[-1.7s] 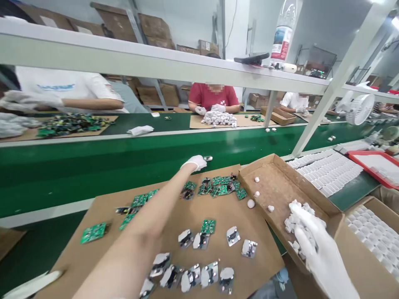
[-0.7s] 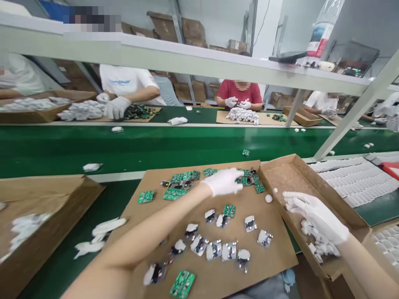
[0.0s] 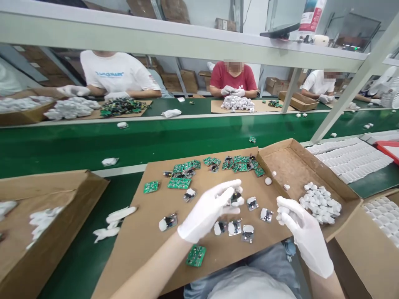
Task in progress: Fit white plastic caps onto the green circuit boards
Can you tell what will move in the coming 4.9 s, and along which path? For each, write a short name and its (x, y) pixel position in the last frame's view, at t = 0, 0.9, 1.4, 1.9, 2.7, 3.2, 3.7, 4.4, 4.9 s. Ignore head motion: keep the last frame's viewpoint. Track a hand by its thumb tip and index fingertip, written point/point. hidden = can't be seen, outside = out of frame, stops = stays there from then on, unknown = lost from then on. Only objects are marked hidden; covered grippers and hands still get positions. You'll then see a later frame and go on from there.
green circuit board with white pad: (236, 198) (240, 210) (240, 222) (242, 231) (242, 231) (245, 237) (245, 234) (246, 228) (247, 222)
white plastic cap: (280, 213) (252, 208) (250, 212) (252, 232) (250, 234) (254, 239) hidden hidden (253, 230)
left hand: (235, 188)/(240, 183) (235, 219)/(237, 199) (230, 228)/(240, 203) (234, 229)/(252, 215) (236, 230)/(247, 236) (241, 239)/(244, 251) unknown
right hand: (280, 212)/(277, 200) (254, 214)/(252, 203) (256, 220)/(244, 209) (247, 228)/(245, 255) (252, 245)/(250, 234) (257, 246)/(253, 234) (269, 247)/(262, 224) (249, 229)/(247, 237) (267, 251)/(252, 222)

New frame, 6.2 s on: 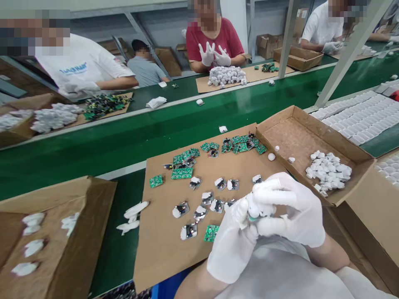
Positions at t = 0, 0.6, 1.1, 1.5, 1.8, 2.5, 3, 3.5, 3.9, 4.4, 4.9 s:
green circuit board with white pad: (255, 208) (254, 211) (210, 127) (210, 117) (220, 115) stops
green circuit board with white pad: (233, 184) (233, 184) (233, 184) (233, 184) (233, 184) (233, 183) (242, 214) (234, 234) (234, 224) (237, 227) (235, 229)
white plastic cap: hidden hidden hidden hidden hidden (279, 156) (259, 207) (249, 226) (252, 223) (248, 227) (246, 230)
left hand: (247, 199)/(255, 215) (243, 199)/(249, 220) (227, 134)/(229, 132) (227, 122)/(224, 118) (225, 147)/(228, 138) (230, 188)/(238, 180) (257, 216)/(245, 196) (259, 242)/(242, 205) (245, 233)/(238, 199) (248, 242)/(238, 201) (233, 250)/(234, 203)
right hand: (255, 221)/(246, 215) (263, 235)/(253, 187) (300, 201)/(292, 172) unknown

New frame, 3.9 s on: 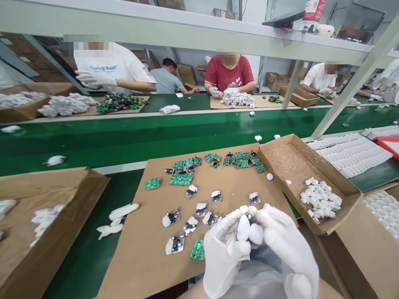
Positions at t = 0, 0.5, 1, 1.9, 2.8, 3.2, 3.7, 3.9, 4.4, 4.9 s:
green circuit board with white pad: (244, 229) (247, 232) (246, 234) (246, 232) (254, 234) (256, 227) (255, 226) (255, 225) (253, 220) (249, 221)
white plastic cap: (256, 233) (252, 237) (249, 240) (252, 236) (261, 235) (264, 230) (261, 230) (261, 230) (256, 227) (251, 224)
left hand: (248, 243)/(242, 211) (251, 251)/(242, 212) (238, 256)/(240, 214) (258, 223)/(251, 232) (262, 261)/(249, 218) (259, 235)/(259, 229) (257, 229)/(255, 214) (258, 228)/(257, 217) (250, 222)/(250, 213) (250, 237)/(241, 213)
right hand: (282, 268)/(263, 237) (249, 255)/(242, 234) (250, 278)/(269, 212) (249, 247)/(249, 216) (261, 250)/(262, 224) (267, 247)/(279, 208) (259, 247)/(258, 205) (253, 245)/(249, 210) (252, 236)/(251, 206) (255, 277)/(262, 212)

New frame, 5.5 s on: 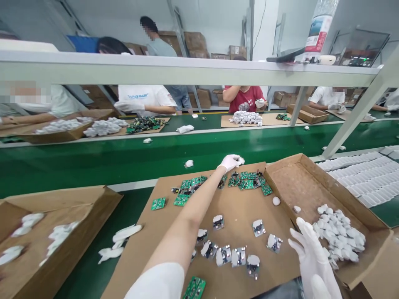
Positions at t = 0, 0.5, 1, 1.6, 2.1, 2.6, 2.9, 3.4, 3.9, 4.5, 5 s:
green circuit board with white pad: (240, 160) (247, 167) stops
green circuit board with white pad: (218, 222) (218, 222) (226, 221) (240, 225) (242, 263) (245, 261) (242, 267) (244, 271) (243, 275) (246, 277) (253, 275)
white plastic cap: hidden hidden hidden (264, 237) (265, 263) (261, 266) (255, 271) (258, 277) (256, 281) (255, 285) (260, 278)
left hand: (248, 151)/(246, 148) (224, 218)/(219, 213) (226, 219)/(226, 205) (232, 231)/(240, 215) (252, 273)/(243, 243) (250, 274)/(243, 241) (251, 280)/(240, 247) (252, 296)/(245, 251) (244, 292)/(245, 246) (259, 268)/(259, 262) (276, 295)/(268, 264)
right hand: (316, 272)/(305, 227) (324, 224)/(325, 203) unknown

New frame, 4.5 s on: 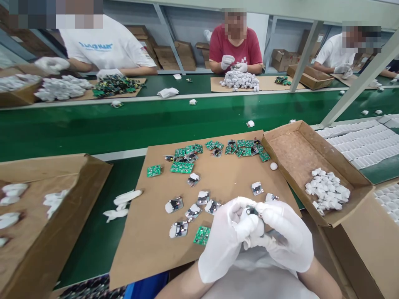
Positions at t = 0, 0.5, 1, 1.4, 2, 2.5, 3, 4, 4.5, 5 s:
green circuit board with white pad: (251, 222) (257, 220) (259, 221) (261, 219) (258, 222) (257, 217) (248, 222) (249, 226) (250, 220) (252, 199)
white plastic cap: (257, 228) (262, 222) (267, 222) (269, 222) (264, 225) (264, 220) (253, 222) hidden hidden (256, 199)
left hand: (261, 216)/(260, 212) (277, 233)/(268, 213) (268, 242)/(256, 205) (268, 234)/(261, 201) (265, 222)/(264, 211) (259, 233)/(258, 203) (255, 234)/(242, 201) (252, 211)/(255, 217) (253, 206)/(253, 215) (255, 200)/(255, 188)
right hand: (255, 234)/(250, 221) (262, 236)/(264, 224) unknown

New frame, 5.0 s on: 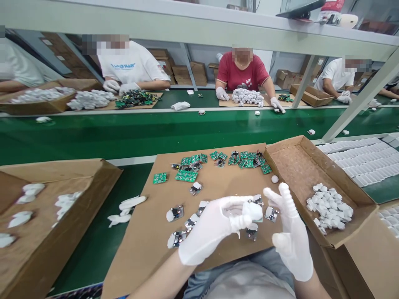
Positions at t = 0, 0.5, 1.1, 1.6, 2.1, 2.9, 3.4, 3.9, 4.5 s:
green circuit board with white pad: (252, 212) (239, 135) (257, 139) stops
green circuit board with white pad: (257, 199) (257, 199) (257, 199) (257, 194) (255, 202) (244, 234) (239, 238) (236, 238) (237, 243)
white plastic cap: hidden hidden hidden hidden hidden (256, 234) (254, 242) (254, 240) (258, 245)
left hand: (255, 213)/(255, 200) (241, 131)/(237, 129) (251, 202)/(261, 190) (252, 202)/(257, 194) unknown
right hand: (274, 239)/(283, 187) (307, 229)/(316, 203) (315, 190)/(315, 184) (317, 183)/(320, 179) (304, 180)/(306, 176) (257, 241)/(254, 241) (287, 269)/(264, 241) (263, 242)/(259, 232) (277, 252)/(262, 222)

